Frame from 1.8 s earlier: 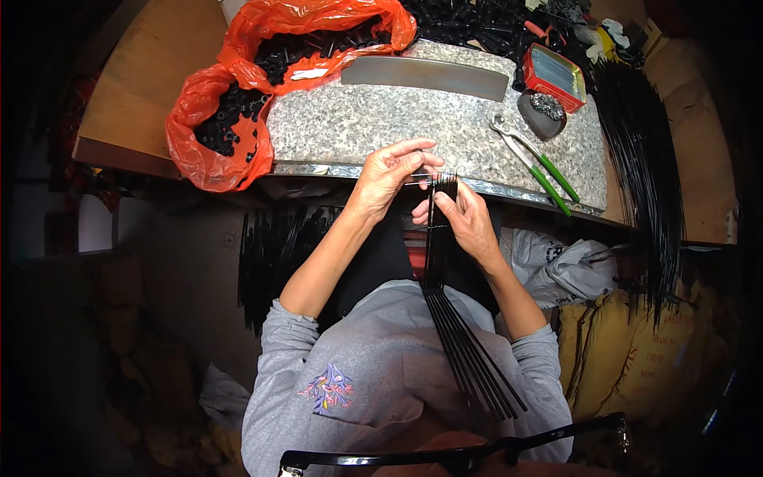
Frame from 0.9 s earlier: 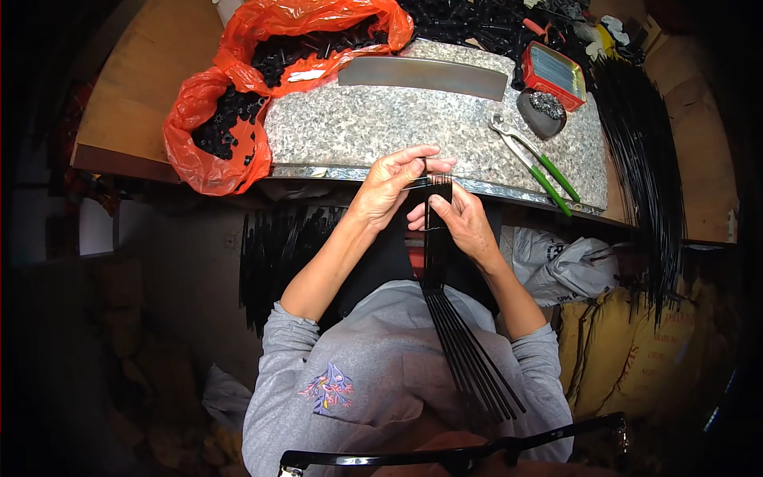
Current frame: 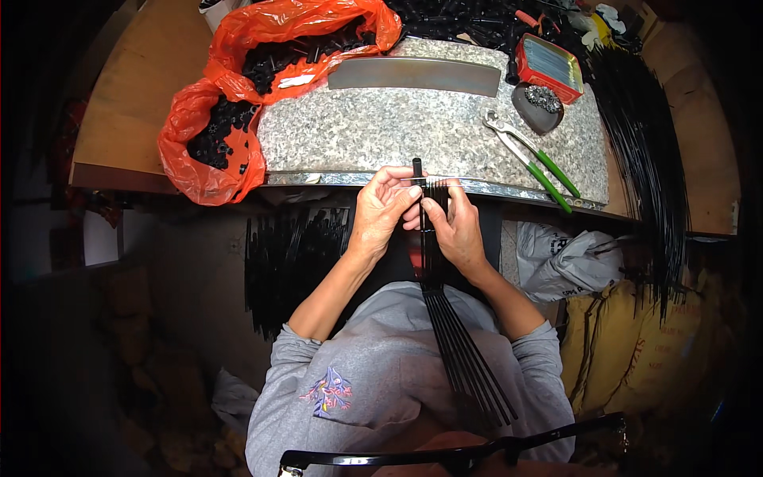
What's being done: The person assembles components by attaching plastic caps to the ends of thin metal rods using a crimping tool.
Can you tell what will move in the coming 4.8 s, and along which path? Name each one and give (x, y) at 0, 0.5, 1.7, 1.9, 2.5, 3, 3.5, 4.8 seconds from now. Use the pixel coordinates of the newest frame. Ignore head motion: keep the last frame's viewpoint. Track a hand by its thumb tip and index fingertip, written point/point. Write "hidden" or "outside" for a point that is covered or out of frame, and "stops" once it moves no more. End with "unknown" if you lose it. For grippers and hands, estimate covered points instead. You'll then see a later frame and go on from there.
bundle of thin black metal rods: (433, 286) (433, 286) (434, 291) (434, 291) (433, 284) (430, 262) (427, 278) (429, 292)
black plastic tubular cap: hidden hidden hidden hidden hidden hidden (476, 91) (479, 162)
left hand: (418, 188)/(417, 174) (417, 194)/(417, 179) (414, 192)/(428, 186) (410, 192)/(420, 190) (425, 194)/(429, 190) (409, 173)/(425, 170) (420, 171)/(433, 172) (460, 190)/(466, 192)
right hand: (426, 200)/(423, 190) (423, 199)/(416, 194) (431, 199)/(410, 198) (429, 201)/(411, 198) (446, 207)/(432, 206) (505, 32)/(512, 22) (479, 83)/(475, 65) (474, 159)/(476, 150)

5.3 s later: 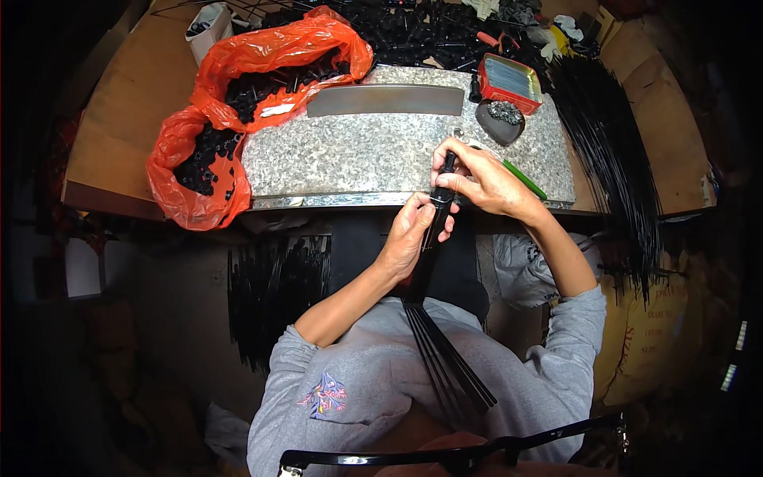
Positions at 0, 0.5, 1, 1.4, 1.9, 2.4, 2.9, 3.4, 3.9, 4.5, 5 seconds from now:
bundle of thin black metal rods: (414, 301) (413, 297) (418, 296) (417, 297) (417, 298) (422, 288) (372, 218) (349, 219) (344, 220) (325, 217) (329, 222)
black plastic tubular cap: (446, 178) (441, 176) (432, 174) (426, 174) (422, 174) (421, 173) (367, 169) (339, 163) (338, 169) (324, 173) (332, 179)
left hand: (432, 203)/(437, 205) (426, 200)/(441, 195) (419, 199)/(440, 191) (415, 198)/(435, 198) unknown
right hand: (441, 177)/(443, 168) (439, 186)/(437, 156) (432, 210)/(439, 183) (431, 210)/(438, 203) (433, 207)/(437, 203) (430, 201)/(434, 175) (386, 199)/(374, 188) (362, 195)/(359, 198) (361, 198)/(350, 189) (348, 211)/(341, 205) (352, 210)/(342, 212)

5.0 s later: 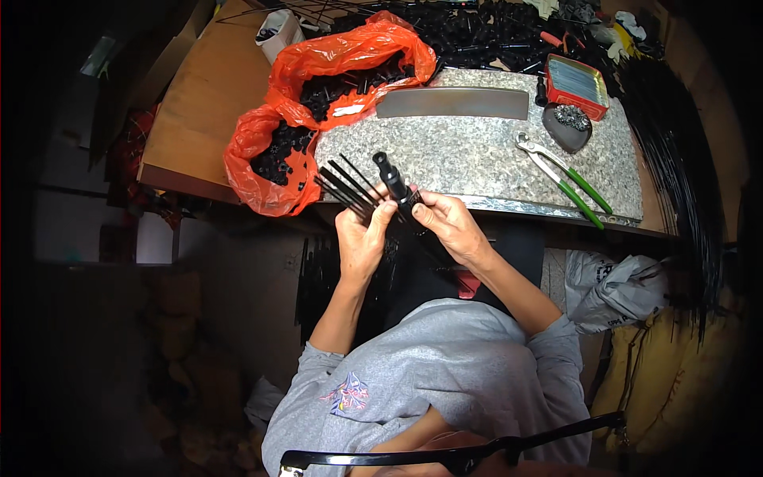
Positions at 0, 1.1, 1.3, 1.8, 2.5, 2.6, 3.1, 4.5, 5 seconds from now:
bundle of thin black metal rods: (387, 219) (388, 220) (386, 218) (388, 218) (390, 218) (393, 219) (393, 218) (428, 213) (447, 212)
black plastic tubular cap: (392, 179) (388, 176) (387, 175) (384, 176) (385, 183) (389, 184) (392, 180) (430, 169) (453, 172)
left hand: (397, 199)/(398, 183) (407, 200)/(396, 183) (407, 196)/(408, 181) (405, 196)/(411, 183) (396, 208)/(412, 191) (403, 210)/(418, 194) (405, 200)/(422, 187) (432, 195)/(452, 171) (452, 196)/(467, 208)
right hand: (411, 209)/(403, 211) (408, 213)/(408, 201) (410, 212)/(410, 200) (404, 214)/(407, 198) (407, 215)/(411, 200) (407, 216)/(411, 202) (410, 215)/(413, 201) (458, 210)/(458, 193) (481, 203)/(486, 191)

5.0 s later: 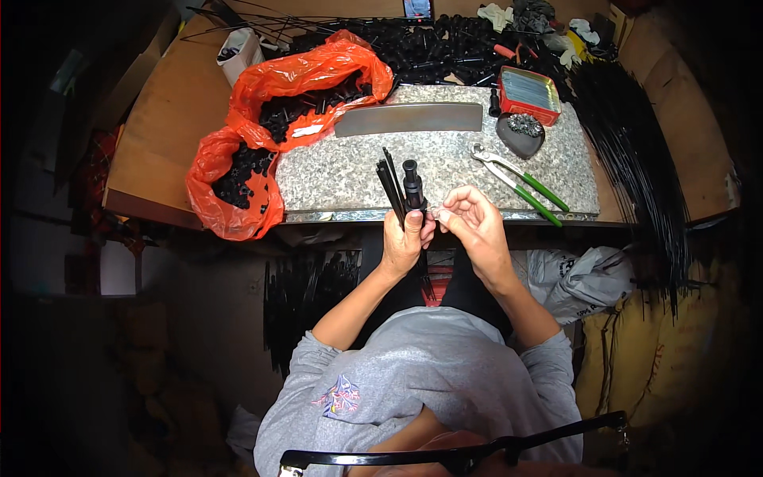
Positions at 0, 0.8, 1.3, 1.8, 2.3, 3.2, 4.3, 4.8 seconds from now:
bundle of thin black metal rods: (410, 224) (401, 223) (399, 217) (397, 222) (392, 229) (382, 227) (378, 222) (383, 227)
black plastic tubular cap: (414, 186) (397, 181) (396, 176) (397, 181) (394, 189) (383, 190) (377, 189) (385, 192)
green-handled pincers: (519, 181) (512, 178) (486, 225) (468, 225) (466, 259) (450, 265) (435, 260) (449, 251)
left hand: (414, 209)/(428, 220) (400, 205)/(417, 214) (390, 202)/(418, 208) (394, 203)/(416, 211) (391, 213)/(422, 216) (376, 217)/(416, 213) (366, 215)/(408, 217) (374, 218)/(418, 214)
right hand: (442, 214)/(446, 201) (519, 197)/(534, 173) (496, 248)/(499, 242) (504, 240)/(493, 219) (490, 288)/(494, 259) (475, 269)/(474, 281) (458, 292)/(459, 300) (474, 283)/(483, 288)

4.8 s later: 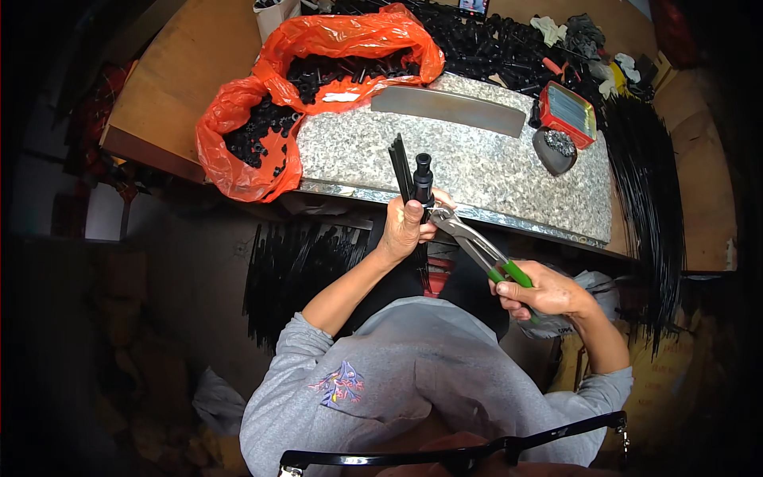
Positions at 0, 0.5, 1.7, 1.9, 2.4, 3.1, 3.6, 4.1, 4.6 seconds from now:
black plastic tubular cap: (423, 179) (424, 171) (427, 177) (427, 177) (427, 178) (419, 162) (434, 168) (429, 163) (435, 171)
green-handled pincers: (483, 254) (481, 247) (505, 224) (503, 224) (504, 223) (496, 222) (486, 260) (489, 237) (490, 243)
right hand: (495, 288)/(501, 294) (494, 276)/(496, 278) (541, 239)/(536, 203) (537, 239)/(532, 201) (542, 233)/(542, 211) (536, 253)/(534, 208) (501, 306)/(489, 283) (514, 280)/(520, 238) (509, 281)/(507, 258)

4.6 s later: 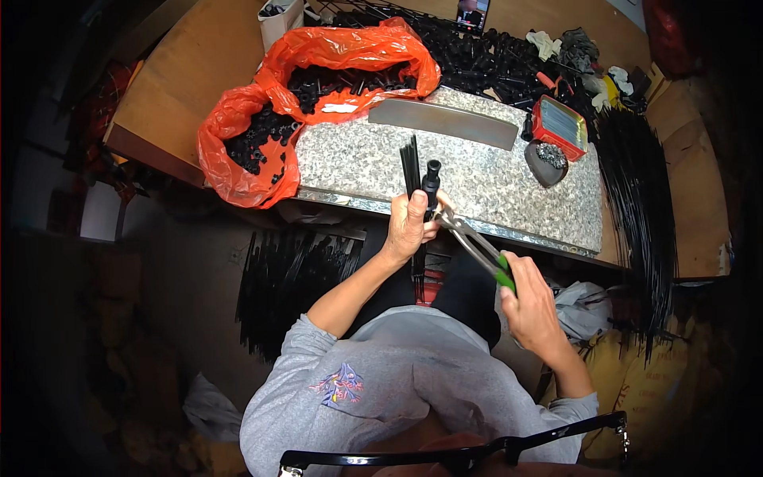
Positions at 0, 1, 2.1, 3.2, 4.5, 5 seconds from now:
bundle of thin black metal rods: (418, 216) (427, 225) (440, 230) (432, 228) stops
black plastic tubular cap: (430, 182) (443, 194) (448, 205) (443, 195) (441, 182) (439, 183)
green-handled pincers: (483, 253) (483, 260) (572, 149) (570, 136) (506, 207) (506, 207)
left hand: (418, 192)/(450, 212) (430, 202)/(462, 222) (444, 216)/(460, 221) (442, 207)/(460, 216) (431, 192)/(459, 187) (433, 197)/(458, 188)
right hand: (500, 290)/(499, 268) (487, 292)/(482, 274) (562, 174)/(572, 169) (565, 162)/(572, 159) (456, 212)/(474, 214) (452, 214)/(472, 213)

